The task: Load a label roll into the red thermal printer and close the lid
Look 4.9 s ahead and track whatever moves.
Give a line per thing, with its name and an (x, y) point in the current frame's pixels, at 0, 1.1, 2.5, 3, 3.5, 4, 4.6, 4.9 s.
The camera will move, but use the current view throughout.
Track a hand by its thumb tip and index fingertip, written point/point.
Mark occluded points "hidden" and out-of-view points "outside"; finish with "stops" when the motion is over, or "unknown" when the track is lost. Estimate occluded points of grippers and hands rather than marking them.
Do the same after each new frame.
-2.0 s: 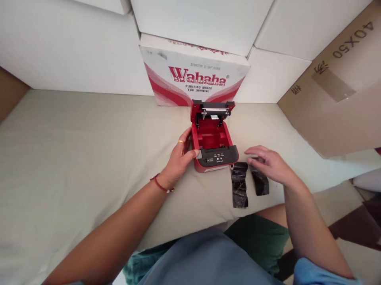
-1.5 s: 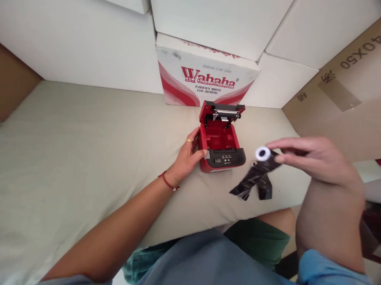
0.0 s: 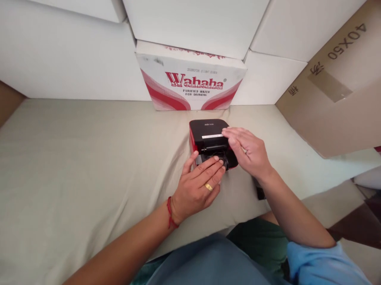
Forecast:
black label roll: (214, 158) (216, 163) (212, 149) (213, 146) (280, 134) (250, 182) stops
black label roll: (260, 190) (260, 190) (260, 190) (260, 190) (260, 190) (260, 190) (261, 170) (290, 178)
left hand: (217, 180)/(232, 171) (197, 158)/(183, 130) (197, 157)/(194, 135) (197, 154)/(195, 135) stops
right hand: (231, 140)/(220, 136) (237, 169)/(223, 164) (229, 142)/(220, 145) (219, 144)/(210, 142) (279, 137)/(261, 133) (248, 162)/(242, 160) (261, 169)/(254, 164) (281, 167)/(278, 157)

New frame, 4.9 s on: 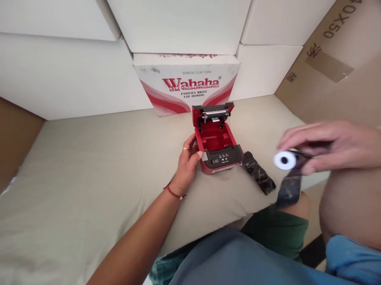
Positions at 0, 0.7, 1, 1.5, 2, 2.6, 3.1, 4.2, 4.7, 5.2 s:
black label roll: (292, 162) (214, 144) (215, 142) (218, 151) (219, 154) (230, 148) (232, 136) (248, 131) (259, 147) (267, 139)
left hand: (202, 151)/(197, 134) (216, 169)/(221, 154) (219, 171)/(228, 161) (216, 170)/(227, 166) (210, 168)/(212, 150) (203, 152)/(196, 130) (206, 151)/(199, 131) stops
right hand: (283, 154)/(279, 145) (212, 136)/(209, 137) (230, 103)/(222, 103) (234, 127)/(221, 124) (231, 147)/(220, 142) (240, 164)/(231, 160) (237, 161)/(232, 163) (244, 133)/(242, 127) (248, 148)/(240, 146) (251, 169)/(239, 165)

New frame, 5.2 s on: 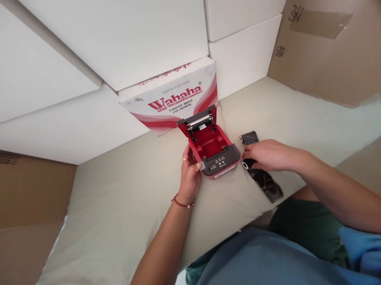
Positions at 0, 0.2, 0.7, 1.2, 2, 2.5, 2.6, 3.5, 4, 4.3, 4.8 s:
black label roll: (257, 172) (253, 161) (209, 155) (208, 152) (221, 160) (218, 160) (218, 160) (216, 142) (213, 155) (211, 147) (252, 168)
left hand: (201, 162)/(194, 141) (201, 162)/(193, 141) (210, 177)/(200, 158) (220, 177)/(228, 167) (221, 175)/(232, 167) (202, 171)/(189, 154) (195, 167)/(182, 149) (202, 163)/(188, 141) (202, 165)/(192, 142) stops
right hand: (256, 164)/(243, 163) (258, 164)/(245, 162) (207, 141)/(206, 143) (203, 141)/(200, 143) (224, 142)/(215, 143) (227, 151)/(217, 151) (229, 157)/(219, 157) (238, 158)/(234, 165) (211, 143)/(209, 146) (219, 145)/(215, 141) (246, 155)/(242, 155)

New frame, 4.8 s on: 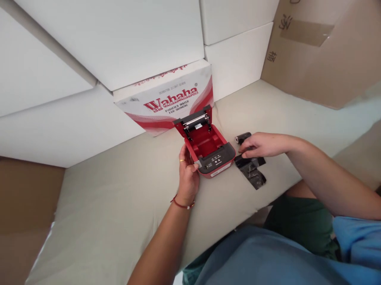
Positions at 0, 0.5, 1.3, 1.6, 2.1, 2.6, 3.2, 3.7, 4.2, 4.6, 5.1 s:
black label roll: (244, 140) (231, 144) (209, 151) (208, 152) (210, 151) (218, 156) (217, 156) (212, 145) (212, 146) (212, 147) (266, 149)
left hand: (198, 163)/(189, 142) (199, 163)/(189, 142) (210, 173)/(204, 155) (217, 176)/(219, 161) (216, 178)/(225, 165) (215, 178)/(217, 164) (197, 163)/(180, 140) (199, 161)/(182, 140) (198, 162)/(187, 140) stops

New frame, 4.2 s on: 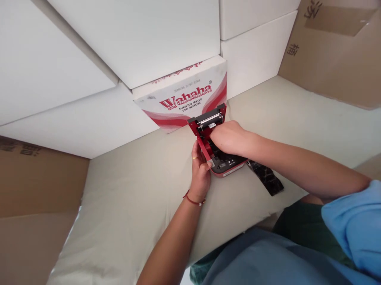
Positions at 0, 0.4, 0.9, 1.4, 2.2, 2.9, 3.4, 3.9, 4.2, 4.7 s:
red thermal printer with black lid: (216, 145) (215, 144) (220, 143) (219, 144) (217, 142) (222, 145) (220, 145) (224, 142) (223, 145) (224, 145)
black label roll: (266, 177) (266, 177) (266, 177) (247, 166) (220, 150) (224, 150) (229, 162) (233, 147) (233, 147) (239, 154)
black label roll: (226, 146) (226, 147) (283, 152) stops
left hand: (211, 162)/(199, 139) (211, 162)/(200, 139) (211, 160)/(200, 138) (211, 161)/(200, 140) (225, 176)/(232, 164) (231, 172)/(242, 161) (230, 171)/(242, 163) (218, 173)/(214, 153) (200, 163)/(212, 152) (209, 162)/(201, 144)

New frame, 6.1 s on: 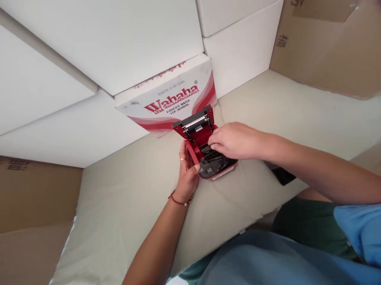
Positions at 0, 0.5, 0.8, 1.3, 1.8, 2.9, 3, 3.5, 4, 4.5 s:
black label roll: (209, 154) (236, 148) (258, 143) (252, 173) stops
black label roll: (282, 175) (282, 175) (282, 175) (282, 175) (295, 144) (205, 154) (204, 154) (213, 163) (215, 154) (215, 154)
left hand: (200, 164)/(186, 139) (200, 165)/(186, 139) (199, 164)/(187, 139) (198, 163)/(188, 138) (198, 162)/(187, 137) (216, 176)/(222, 167) (215, 176)/(223, 167) (216, 180)/(228, 171) (184, 157)/(178, 143) (189, 157)/(186, 140)

